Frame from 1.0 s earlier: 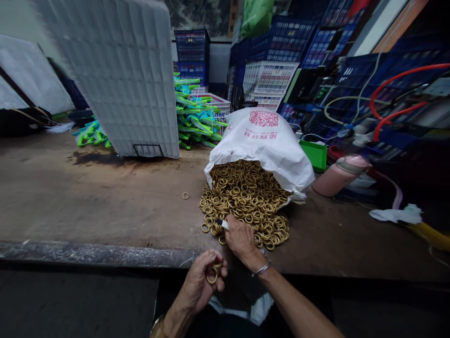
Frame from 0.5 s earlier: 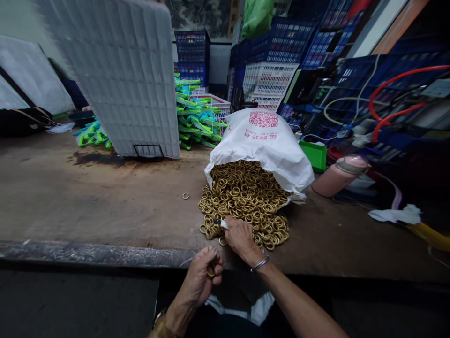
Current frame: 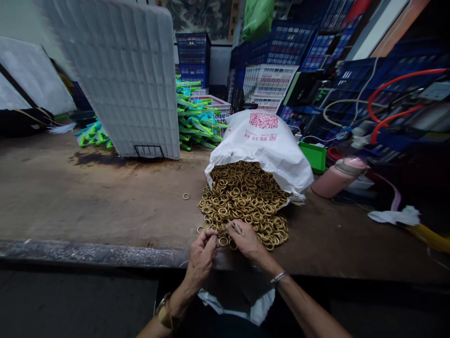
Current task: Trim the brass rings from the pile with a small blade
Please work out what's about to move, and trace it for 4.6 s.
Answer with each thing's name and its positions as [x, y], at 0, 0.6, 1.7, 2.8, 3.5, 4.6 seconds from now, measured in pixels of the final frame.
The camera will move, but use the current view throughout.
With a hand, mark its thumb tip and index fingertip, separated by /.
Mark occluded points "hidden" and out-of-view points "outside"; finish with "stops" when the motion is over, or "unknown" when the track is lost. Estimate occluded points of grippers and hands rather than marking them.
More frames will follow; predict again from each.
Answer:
small blade with white handle: [236, 227] [244, 235] [236, 232] [234, 235] [231, 235] [230, 239]
left hand: [218, 234]/[217, 234] [227, 238]/[225, 246] [227, 236]/[224, 243] [223, 240]/[220, 244] [217, 237]/[216, 244] [220, 241]/[218, 245]
right hand: [229, 225]/[232, 235] [231, 237]/[235, 245] [226, 230]/[230, 239] [239, 243]/[233, 239] [221, 234]/[223, 243] [220, 236]/[220, 243]

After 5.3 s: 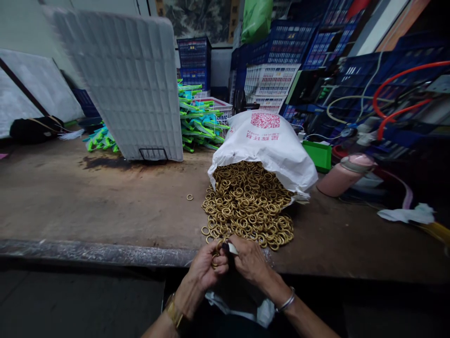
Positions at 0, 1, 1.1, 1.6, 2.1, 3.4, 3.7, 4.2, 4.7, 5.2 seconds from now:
small blade with white handle: [231, 248] [229, 239] [228, 239] [228, 240] [238, 233] [230, 239] [212, 249] [213, 241] [236, 227] [239, 232]
handful of brass rings: [214, 263] [204, 276] [203, 273] hidden hidden [208, 278] [183, 270] [182, 266] [199, 258] [206, 257]
brass ring: hidden hidden hidden [221, 241] [226, 239] [215, 250] hidden hidden hidden hidden
left hand: [223, 242]/[220, 247] [207, 251]/[211, 259] [209, 250]/[208, 259] [220, 238]/[221, 243] [229, 239]/[230, 245] [214, 248]/[214, 260] [189, 246]/[190, 254] [187, 248]/[189, 251] [204, 241]/[203, 244] [222, 238]/[223, 239]
right hand: [240, 252]/[230, 250] [229, 242]/[229, 239] [229, 242]/[229, 239] [229, 242]/[225, 241] [228, 231]/[233, 240] [239, 245]/[230, 240] [219, 252]/[211, 243] [221, 244]/[215, 239] [224, 227]/[226, 232] [224, 233]/[227, 241]

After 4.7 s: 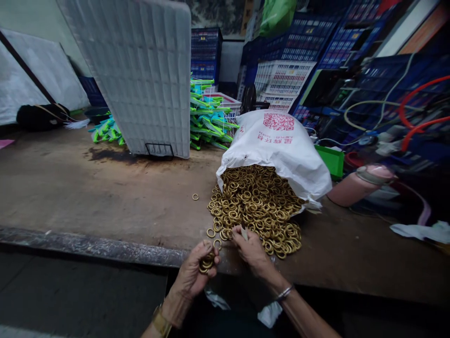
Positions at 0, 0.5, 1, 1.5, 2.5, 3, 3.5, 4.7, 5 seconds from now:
small blade with white handle: [244, 233] [248, 239] [242, 243] [243, 238] [231, 249] [215, 250] [225, 246] [251, 260] [245, 268]
handful of brass rings: [206, 263] [213, 263] [220, 263] [227, 263] hidden hidden hidden hidden hidden
brass ring: [217, 244] [217, 244] [217, 244] [217, 244] [217, 244] [217, 244] [221, 250] [238, 267] [236, 268]
brass ring: hidden [230, 244] [230, 245] [234, 247] [237, 301] hidden hidden hidden hidden
left hand: [212, 245]/[210, 248] [230, 243]/[230, 244] [233, 247]/[236, 250] [235, 244]/[233, 251] [236, 296]/[233, 303] [240, 283]/[240, 291] unknown
right hand: [232, 231]/[233, 236] [233, 238]/[235, 247] [233, 239]/[238, 249] [235, 238]/[237, 247] [240, 256]/[232, 250] [222, 253]/[220, 242] [226, 249]/[224, 246] [241, 256]/[240, 268] [242, 268]/[241, 276]

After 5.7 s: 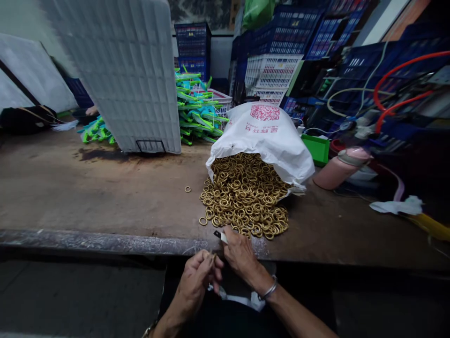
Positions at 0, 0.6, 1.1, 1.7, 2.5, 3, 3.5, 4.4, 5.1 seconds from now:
small blade with white handle: [222, 237] [219, 224] [245, 224] [242, 236] [236, 244] [237, 232] [217, 225] [235, 235] [237, 234]
brass ring: [212, 257] [200, 265] hidden hidden hidden hidden hidden hidden hidden
brass ring: hidden hidden [228, 228] [229, 239] [229, 241] [231, 252] hidden hidden hidden
left hand: [213, 256]/[220, 269] [204, 248]/[204, 258] [221, 231]/[221, 230] [234, 240]/[232, 247] [231, 238]/[229, 248] [228, 250]/[227, 258] [208, 241]/[212, 243] [221, 234]/[220, 244] [226, 236]/[222, 246]
right hand: [230, 242]/[223, 237] [227, 226]/[223, 225] [231, 224]/[232, 229] [233, 233]/[237, 244] [238, 247]/[232, 247] [245, 237]/[237, 233] [224, 227]/[221, 226] [223, 233]/[227, 246] [227, 233]/[229, 240]

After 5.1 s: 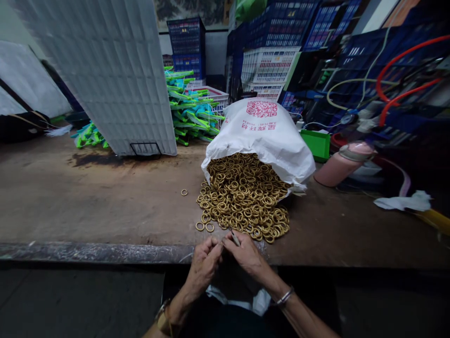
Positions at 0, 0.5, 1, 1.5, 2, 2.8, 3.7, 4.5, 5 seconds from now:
small blade with white handle: [236, 239] [234, 238] [226, 249] [219, 240] [202, 233] [199, 229] [195, 226] [235, 246] [251, 257]
brass ring: [200, 226] [200, 226] [200, 226] [200, 226] [200, 226] [200, 226] hidden [223, 257] [230, 259]
brass ring: [222, 244] [222, 245] [217, 243] [216, 266] hidden hidden hidden hidden hidden
left hand: [223, 243]/[220, 253] [219, 242]/[221, 253] [219, 244]/[218, 254] [212, 262]/[213, 272] [194, 256]/[196, 257] [187, 249]/[187, 262] [191, 247]/[190, 259] [223, 264]/[228, 256] [245, 269]/[244, 276]
right hand: [224, 239]/[227, 246] [225, 239]/[225, 247] [232, 255]/[223, 254] [226, 248]/[219, 240] [209, 234]/[204, 229] [208, 228]/[203, 227] [198, 231]/[199, 224] [225, 259]/[227, 255] [238, 258]/[242, 268]

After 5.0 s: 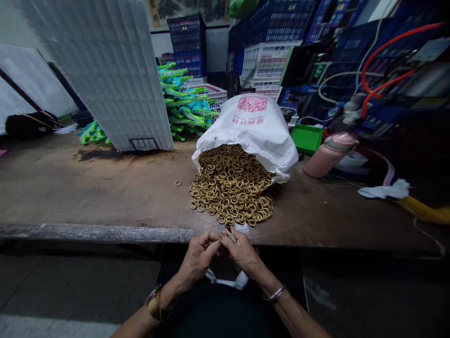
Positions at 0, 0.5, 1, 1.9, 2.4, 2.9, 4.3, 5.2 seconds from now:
small blade with white handle: [231, 235] [236, 233] [229, 241] [241, 226] [236, 232] [237, 231] [233, 221] [229, 229]
brass ring: [215, 238] [222, 239] [222, 244] hidden hidden hidden hidden hidden
brass ring: hidden [230, 223] [230, 223] [234, 224] [222, 236] [223, 235] hidden hidden
left hand: [223, 242]/[222, 249] [221, 236]/[221, 245] [225, 245]/[221, 255] [220, 234]/[219, 237] [224, 236]/[226, 243] [221, 235]/[219, 241] [215, 236]/[218, 235] [215, 229]/[216, 239]
right hand: [219, 235]/[223, 245] [226, 232]/[225, 243] [236, 249]/[226, 242] [235, 227]/[235, 229] [226, 231]/[228, 239] [229, 230]/[228, 239] [236, 223]/[234, 221] [220, 226]/[221, 235]

